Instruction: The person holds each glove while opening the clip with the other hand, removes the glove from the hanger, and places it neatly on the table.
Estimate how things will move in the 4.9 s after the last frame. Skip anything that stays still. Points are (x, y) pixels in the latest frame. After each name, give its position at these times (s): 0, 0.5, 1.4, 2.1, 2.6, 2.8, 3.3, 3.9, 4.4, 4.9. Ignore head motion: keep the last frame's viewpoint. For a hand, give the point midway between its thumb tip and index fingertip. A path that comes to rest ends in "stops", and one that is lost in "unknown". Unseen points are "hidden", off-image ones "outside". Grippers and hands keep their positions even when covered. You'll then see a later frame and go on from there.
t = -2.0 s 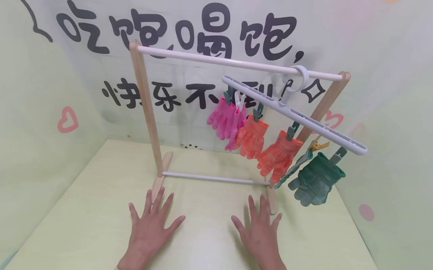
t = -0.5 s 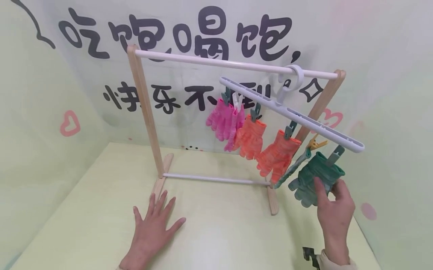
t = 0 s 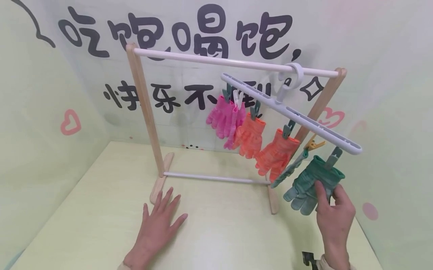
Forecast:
green knit glove: (315, 183) (317, 188) (315, 194) (314, 200) (313, 200) (313, 205) (320, 221) (330, 234) stops
left hand: (178, 204) (212, 203) (299, 172) (322, 159) (324, 160) (325, 160) (325, 159) (327, 160) (324, 161) (322, 162)
right hand: (312, 180) (314, 185) (314, 190) (310, 193) (310, 195) (310, 198) (317, 210) (325, 217) (332, 224) (321, 232)

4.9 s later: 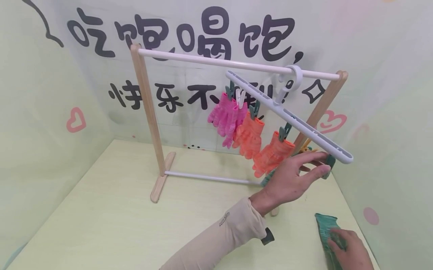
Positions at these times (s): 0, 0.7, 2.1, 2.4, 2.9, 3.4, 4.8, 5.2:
green knit glove: (329, 237) (334, 230) (332, 226) stops
green knit glove: (267, 178) (267, 178) (267, 178) (267, 178) (267, 178) (267, 178) (267, 178) (297, 172)
left hand: (322, 163) (322, 163) (289, 164) (247, 159) (171, 144) (151, 146) (159, 150) (159, 151)
right hand: (322, 235) (320, 240) (319, 238) (317, 236) (318, 236) (318, 235) (303, 165) (298, 167)

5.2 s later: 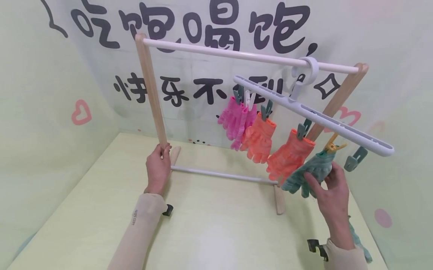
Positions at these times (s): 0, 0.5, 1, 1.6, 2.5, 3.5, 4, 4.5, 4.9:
green knit glove: (309, 173) (315, 181) (314, 184) (314, 184) (311, 187) (312, 194) (310, 201) (308, 207) (308, 210)
left hand: (163, 146) (164, 146) (163, 146) (156, 144) (287, 150) (319, 155) (319, 155) (307, 153) (245, 150)
right hand: (307, 167) (307, 176) (307, 179) (307, 180) (306, 182) (303, 186) (303, 195) (302, 200) (302, 203)

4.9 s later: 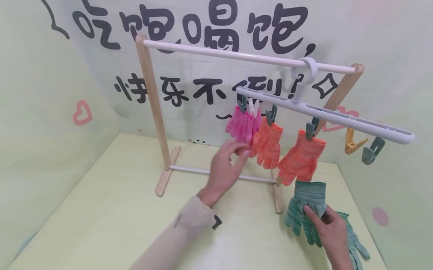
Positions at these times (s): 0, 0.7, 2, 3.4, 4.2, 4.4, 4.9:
green knit glove: (306, 209) (303, 214) (299, 227) (297, 221) (296, 225) stops
left hand: (243, 150) (179, 146) (164, 148) stops
right hand: (301, 203) (299, 206) (309, 223) (290, 230) (290, 205) (289, 192) (292, 170)

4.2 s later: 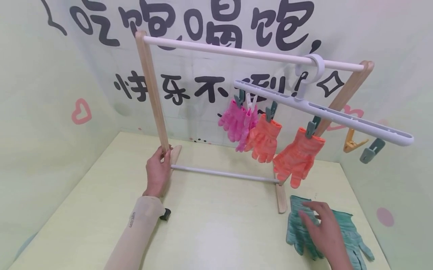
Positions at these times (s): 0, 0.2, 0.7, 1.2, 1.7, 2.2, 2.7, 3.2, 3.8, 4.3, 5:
orange knit glove: (298, 157) (298, 157) (298, 157) (299, 163) (300, 166) (302, 170) (300, 171) (302, 173) (301, 174) (299, 178) (295, 185)
left hand: (165, 149) (165, 149) (165, 149) (165, 149) (165, 150) (165, 152) (164, 169) (223, 157) (282, 140) (302, 133) (302, 134)
right hand: (294, 206) (293, 192) (296, 170) (294, 164) (294, 168) (295, 170) (293, 173) (294, 174) (294, 175) (293, 177) (288, 184)

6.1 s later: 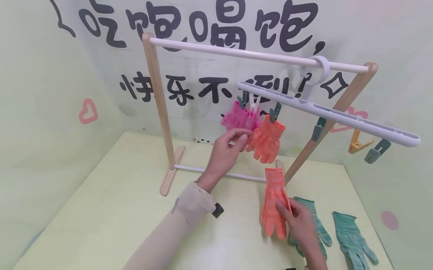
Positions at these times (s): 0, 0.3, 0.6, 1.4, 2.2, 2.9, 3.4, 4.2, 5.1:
orange knit glove: (275, 203) (268, 210) (262, 215) (260, 217) (262, 216) (263, 217) stops
left hand: (243, 135) (212, 135) (187, 137) (168, 143) (168, 146) (168, 148) (169, 147) (168, 147) (194, 143)
right hand: (270, 200) (263, 205) (260, 208) (251, 218) (249, 223) (261, 210) (294, 178) (290, 162) (289, 162)

